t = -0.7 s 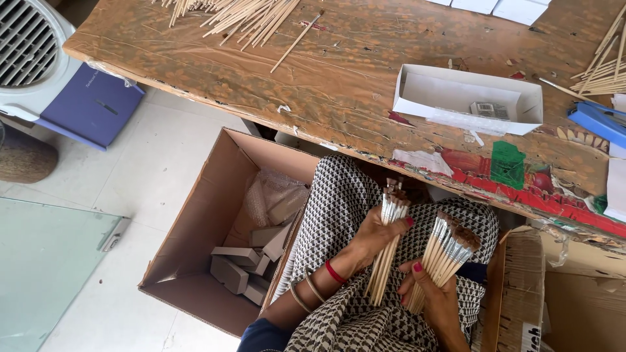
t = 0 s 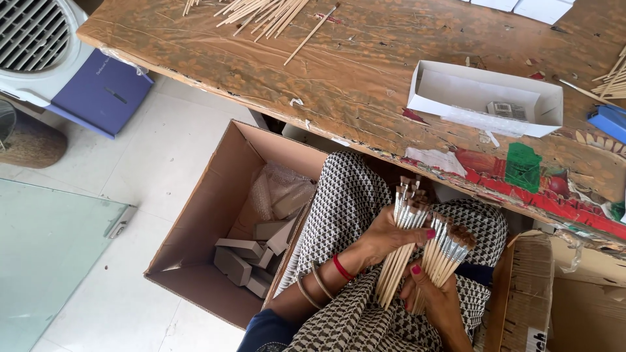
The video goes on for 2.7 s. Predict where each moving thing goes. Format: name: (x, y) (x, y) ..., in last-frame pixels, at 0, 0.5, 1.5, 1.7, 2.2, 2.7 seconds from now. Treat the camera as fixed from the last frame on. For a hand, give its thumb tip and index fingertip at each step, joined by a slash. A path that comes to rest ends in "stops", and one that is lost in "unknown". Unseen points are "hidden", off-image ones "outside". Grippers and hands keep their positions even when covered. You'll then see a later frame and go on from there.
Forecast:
bunch of wooden paintbrushes: (402, 235) (373, 257) (383, 232) (399, 237) (397, 241) (385, 237)
bunch of wooden paintbrushes: (439, 262) (443, 276) (438, 263) (442, 267) (446, 270) (451, 260)
left hand: (426, 231)/(426, 212) (391, 264)/(389, 248) (409, 229)/(391, 214) (427, 240)/(405, 219) (422, 239)/(410, 220) (406, 231)/(402, 220)
right hand: (418, 267)/(408, 268) (418, 288)/(409, 281) (422, 275)/(407, 284) (425, 275)/(411, 276) (428, 277)/(411, 288) (430, 263)/(416, 277)

